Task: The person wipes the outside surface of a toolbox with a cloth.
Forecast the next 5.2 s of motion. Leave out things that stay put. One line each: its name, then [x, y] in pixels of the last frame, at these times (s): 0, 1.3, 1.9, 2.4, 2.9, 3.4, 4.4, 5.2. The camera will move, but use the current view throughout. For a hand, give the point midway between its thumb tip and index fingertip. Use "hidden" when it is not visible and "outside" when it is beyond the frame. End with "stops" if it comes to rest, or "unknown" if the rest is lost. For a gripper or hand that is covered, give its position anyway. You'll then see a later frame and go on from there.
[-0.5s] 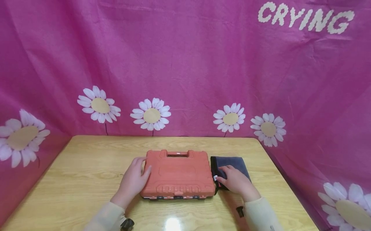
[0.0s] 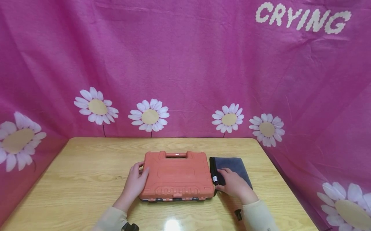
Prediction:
folded dark grey cloth: [231, 172] [230, 171] [230, 171] [228, 164] [215, 162] [192, 160] [169, 156] [167, 156]
right hand: [217, 176] [220, 176] [223, 171] [229, 160] [218, 153] [190, 156] [162, 157] [160, 160]

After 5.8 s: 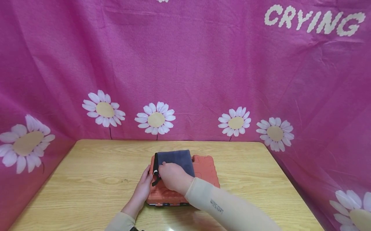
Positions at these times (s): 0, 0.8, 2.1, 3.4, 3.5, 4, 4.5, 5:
folded dark grey cloth: [174, 166] [176, 181] [177, 192] [182, 165] [183, 164] [185, 160] [186, 160] [187, 166]
right hand: [166, 171] [166, 185] [165, 201] [176, 168] [177, 166] [178, 161] [179, 161] [180, 170]

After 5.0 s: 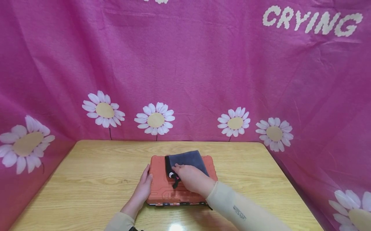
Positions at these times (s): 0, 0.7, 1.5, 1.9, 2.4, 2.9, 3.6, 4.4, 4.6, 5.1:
folded dark grey cloth: [187, 166] [186, 182] [186, 195] [185, 189] [187, 178] [191, 169] [195, 162] [195, 175] [196, 182] [197, 189]
right hand: [179, 170] [178, 186] [173, 212] [178, 197] [179, 186] [184, 171] [187, 163] [189, 179] [188, 186] [189, 195]

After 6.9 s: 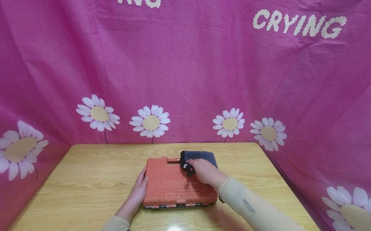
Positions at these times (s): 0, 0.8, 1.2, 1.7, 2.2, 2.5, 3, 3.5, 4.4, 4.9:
folded dark grey cloth: [199, 162] [201, 162] [202, 171] [204, 186] [205, 195] [205, 196] [205, 186] [206, 172] [205, 159] [205, 158]
right hand: [192, 163] [194, 162] [195, 173] [196, 190] [195, 208] [195, 210] [198, 189] [200, 173] [200, 161] [199, 161]

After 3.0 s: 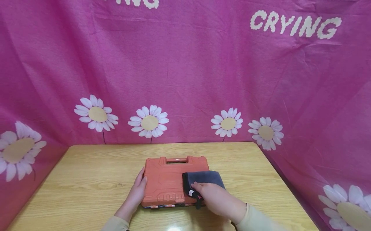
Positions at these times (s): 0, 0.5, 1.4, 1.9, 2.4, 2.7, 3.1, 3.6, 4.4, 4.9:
folded dark grey cloth: [204, 185] [204, 172] [204, 158] [204, 158] [204, 158] [205, 158] [206, 158] [188, 147] [156, 157] [157, 156]
right hand: [197, 189] [199, 172] [198, 161] [198, 160] [198, 160] [199, 159] [204, 150] [189, 139] [159, 157] [162, 157]

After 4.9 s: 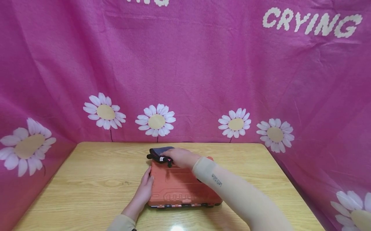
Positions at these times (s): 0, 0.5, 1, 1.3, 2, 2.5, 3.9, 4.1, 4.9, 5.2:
folded dark grey cloth: [163, 155] [166, 156] [175, 156] [178, 156] [187, 156] [189, 156] [207, 155] [209, 156] [219, 167] [221, 170]
right hand: [168, 157] [173, 157] [181, 158] [184, 158] [193, 156] [196, 155] [212, 155] [213, 155] [219, 162] [221, 168]

